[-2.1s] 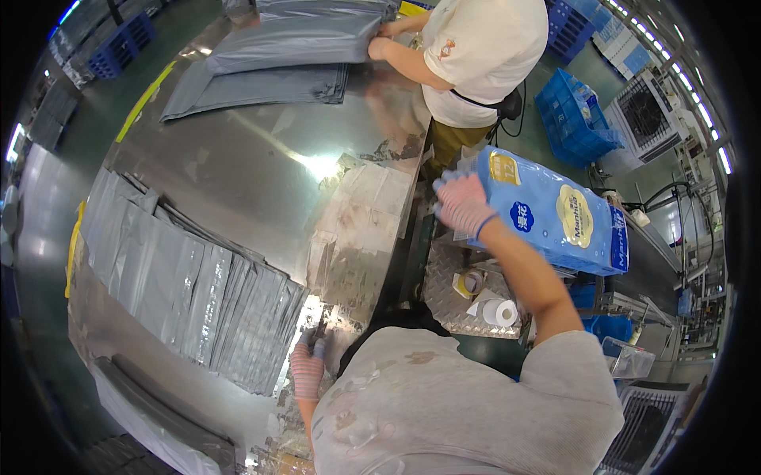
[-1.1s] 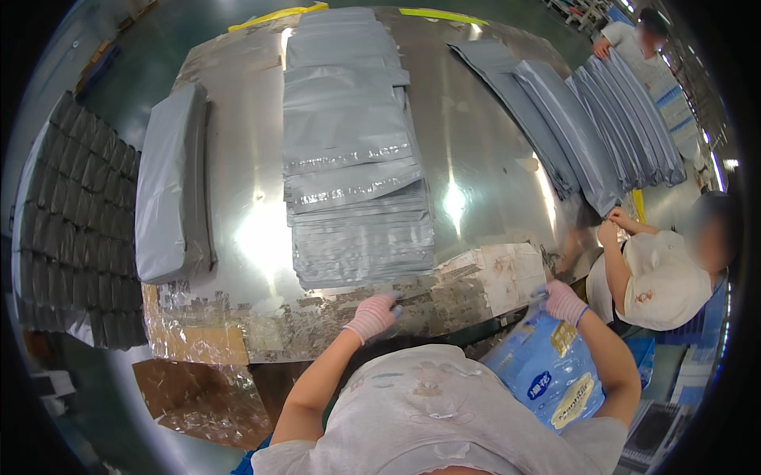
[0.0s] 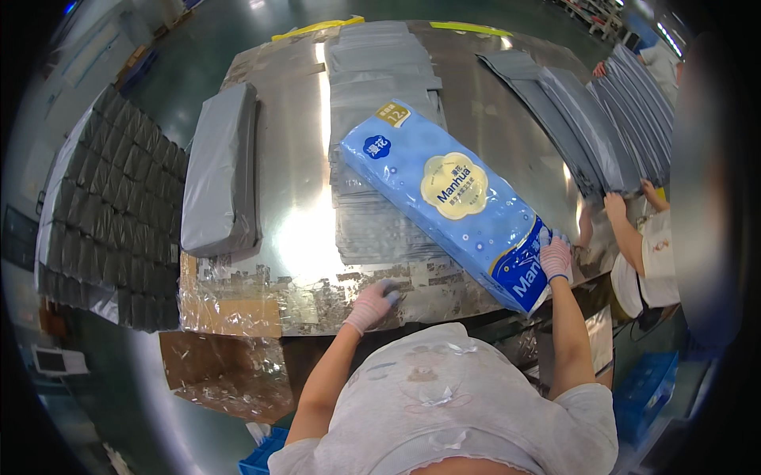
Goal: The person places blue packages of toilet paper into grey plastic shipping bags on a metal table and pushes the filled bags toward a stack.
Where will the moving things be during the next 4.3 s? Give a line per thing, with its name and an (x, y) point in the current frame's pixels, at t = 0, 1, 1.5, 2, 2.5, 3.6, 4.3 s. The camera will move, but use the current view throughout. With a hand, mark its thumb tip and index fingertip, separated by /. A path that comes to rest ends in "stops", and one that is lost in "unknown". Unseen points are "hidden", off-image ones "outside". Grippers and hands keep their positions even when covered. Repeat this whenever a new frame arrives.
blue toilet paper package: (452, 199) (395, 230) (400, 241) (388, 246) (396, 224) (396, 224) hidden
grey plastic shipping bag: (383, 74) (383, 74) (383, 74) (383, 83) (381, 85) (386, 172) (380, 226)
left hand: (398, 295)/(396, 286) (376, 317)/(361, 291) (358, 343)/(351, 327) (336, 224)/(330, 213) (340, 133)/(338, 132) (351, 287)/(349, 283) (345, 342)/(348, 333)
right hand: (542, 231)/(553, 232) (431, 301)/(444, 301) (436, 337)/(438, 333) (437, 150)/(436, 151) (428, 115)/(428, 115) (451, 268)/(449, 263) (423, 333)/(416, 332)

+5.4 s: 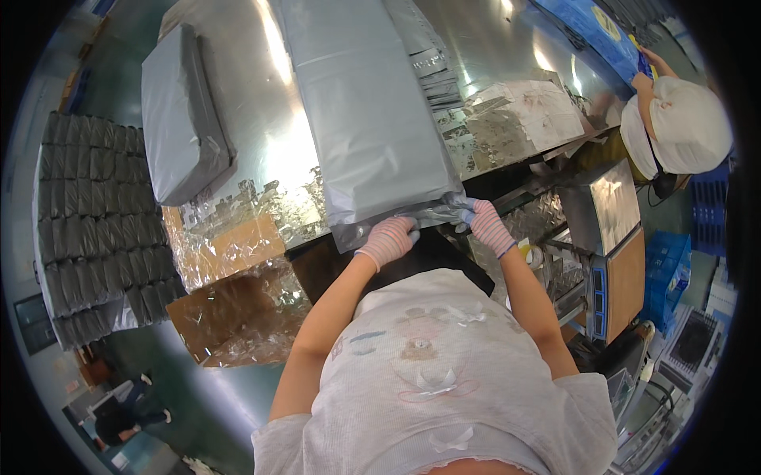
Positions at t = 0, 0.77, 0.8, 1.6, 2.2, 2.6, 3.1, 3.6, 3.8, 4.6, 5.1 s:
grey plastic shipping bag: (369, 113) (371, 123) (373, 124) (365, 107) (360, 97) (363, 93) (354, 73) (264, 30) (175, 61) (167, 109) (151, 58)
left hand: (415, 231)/(410, 225) (243, 307)/(246, 304) (225, 320)/(228, 317) (356, 194)/(312, 169) (319, 231)/(314, 223) (295, 169)/(302, 167) (302, 116)/(325, 119) (166, 105)/(181, 89) (89, 150)/(110, 123) (170, 192)/(183, 172) (241, 109)/(251, 106)
right hand: (459, 214)/(451, 206) (463, 213)/(457, 205) (463, 214)/(457, 205) (463, 189)/(457, 198) (448, 142)/(456, 153) (456, 133)/(455, 146) (424, 85)/(409, 101) (286, 44)/(297, 8) (162, 80)/(183, 26) (184, 160)/(217, 149) (293, 175)/(300, 172)

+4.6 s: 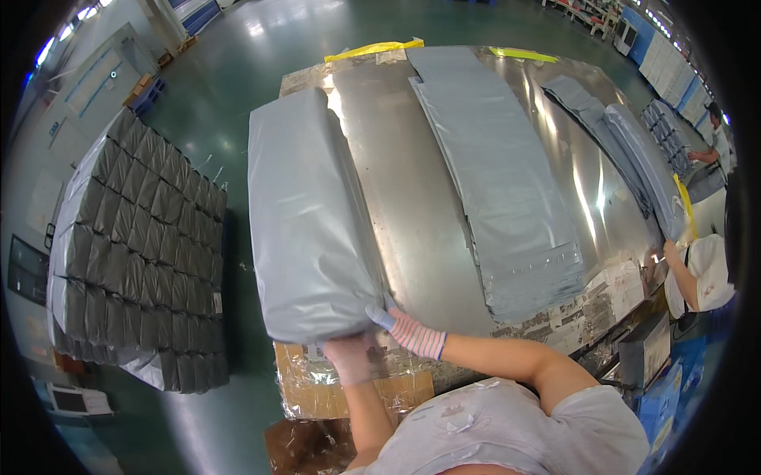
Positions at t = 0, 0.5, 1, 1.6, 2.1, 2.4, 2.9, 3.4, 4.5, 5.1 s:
grey plastic shipping bag: (309, 214) (282, 140) stops
blue toilet paper package: (660, 398) (660, 398) (670, 382) (667, 366) (635, 252) (583, 224) (567, 246) (550, 301) (537, 328) (525, 314)
grey plastic shipping bag: (499, 172) (499, 172) (499, 172) (511, 162) (504, 152) (506, 132) (506, 132) (506, 132) (500, 143) (495, 143)
left hand: (316, 325)/(327, 302) (420, 263)/(427, 261) (503, 306)/(499, 301) (508, 217)/(488, 195) (490, 170)/(467, 154) (471, 307)/(451, 293) (527, 310)/(515, 307) (543, 348)/(523, 344) (490, 342)/(492, 344) (467, 203)/(462, 177)
right hand: (370, 311)/(381, 294) (458, 340)/(455, 334) (657, 333)/(660, 332) (647, 335)/(645, 336) (587, 237)/(582, 236) (572, 177)/(572, 162) (599, 262)/(608, 245) (570, 317)/(583, 292) (558, 217)/(556, 212) (553, 189)/(550, 185)

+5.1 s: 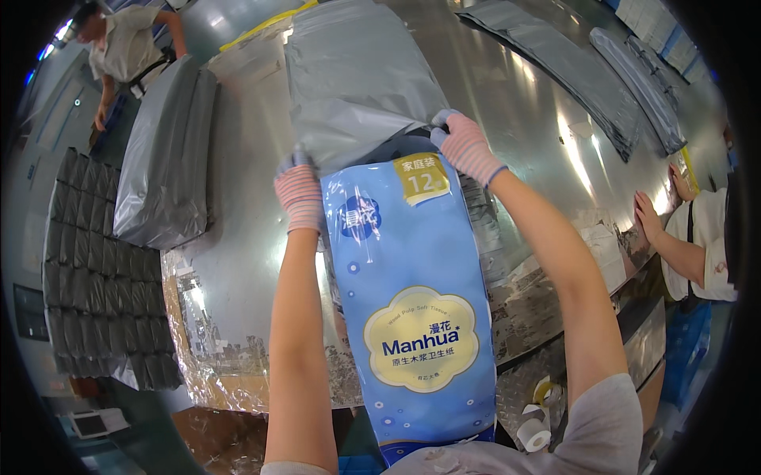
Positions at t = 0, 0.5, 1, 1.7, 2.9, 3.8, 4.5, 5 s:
grey plastic shipping bag: (363, 89) (370, 101) (411, 302) (403, 338) (401, 403) (407, 373) (401, 377) (400, 342)
left hand: (313, 174)/(298, 144) (332, 223)/(325, 219) (367, 439)/(364, 438) (384, 431)/(384, 422) (436, 459)/(434, 454) (309, 456)/(268, 428) (332, 432)/(322, 411) (323, 391)/(330, 380)
right hand: (437, 132)/(437, 127) (451, 184)/(447, 176) (491, 409)/(490, 405) (447, 420)/(451, 413) (457, 448)/(450, 446) (478, 430)/(477, 428) (490, 428)/(483, 430) (489, 380)/(487, 391)

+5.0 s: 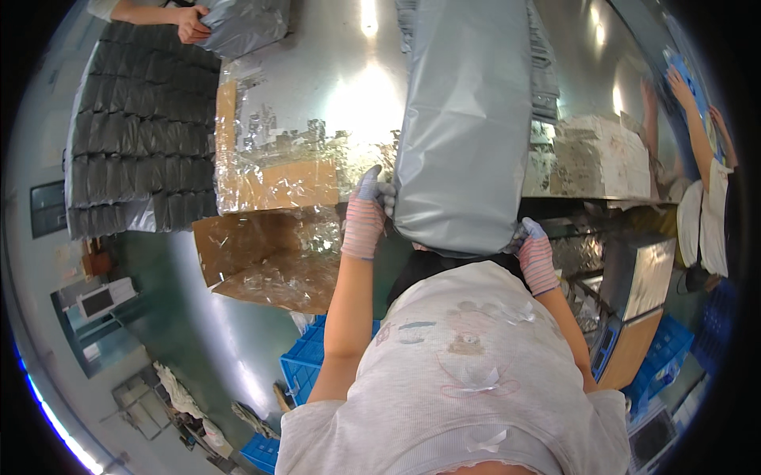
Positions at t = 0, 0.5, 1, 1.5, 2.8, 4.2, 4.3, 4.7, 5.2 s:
grey plastic shipping bag: (464, 131) (469, 89) (473, 94) (445, 51) outside outside stops
blue toilet paper package: hidden hidden hidden hidden hidden (631, 412) (631, 412) (641, 382) (650, 327)
left hand: (377, 174)/(382, 170) (407, 132)/(428, 143) (408, 113)/(421, 130) (394, 83)/(402, 66) outside (445, 111)/(431, 112) (445, 111)/(432, 113) (440, 108)/(423, 112) (444, 112)/(430, 114)
right hand: (525, 219)/(522, 229) (519, 181)/(505, 174) (537, 154)/(516, 151) (521, 137)/(504, 128) (445, 148)/(445, 146) (532, 171)/(522, 171) (556, 184)/(552, 188) (658, 320)/(658, 321) (666, 258)/(665, 258)

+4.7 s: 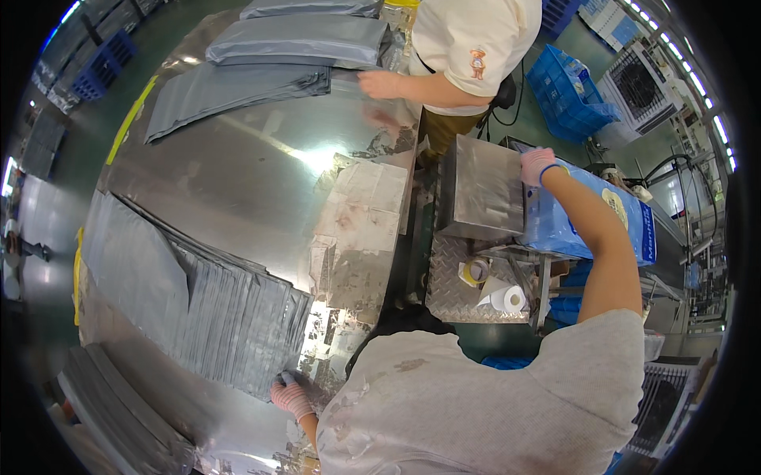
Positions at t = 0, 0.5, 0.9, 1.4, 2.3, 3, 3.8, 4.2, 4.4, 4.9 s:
blue toilet paper package: (589, 216) (534, 214) (452, 251) (191, 339) (248, 363) (252, 395) (237, 354) stops
grey plastic shipping bag: (133, 264) (133, 264) (133, 264) (133, 264) (133, 264) (133, 264) (134, 279) (136, 267) (132, 277) (136, 278)
left hand: (283, 370)/(284, 381) (287, 373)/(286, 380) (256, 355)/(254, 356) (327, 374)/(325, 370) (276, 365)/(271, 371) (260, 417)/(249, 407) (161, 341)/(159, 342) (174, 341)/(174, 340) (179, 348)/(179, 347) (188, 347)/(190, 346)
right hand: (531, 173)/(532, 169) (469, 156)/(469, 153) (391, 199)/(392, 196) (113, 301)/(118, 293) (279, 329)/(295, 298) (203, 278)/(207, 276) (177, 258)/(175, 255) (182, 256)/(177, 250) (189, 259)/(187, 256) (183, 264)/(180, 261)

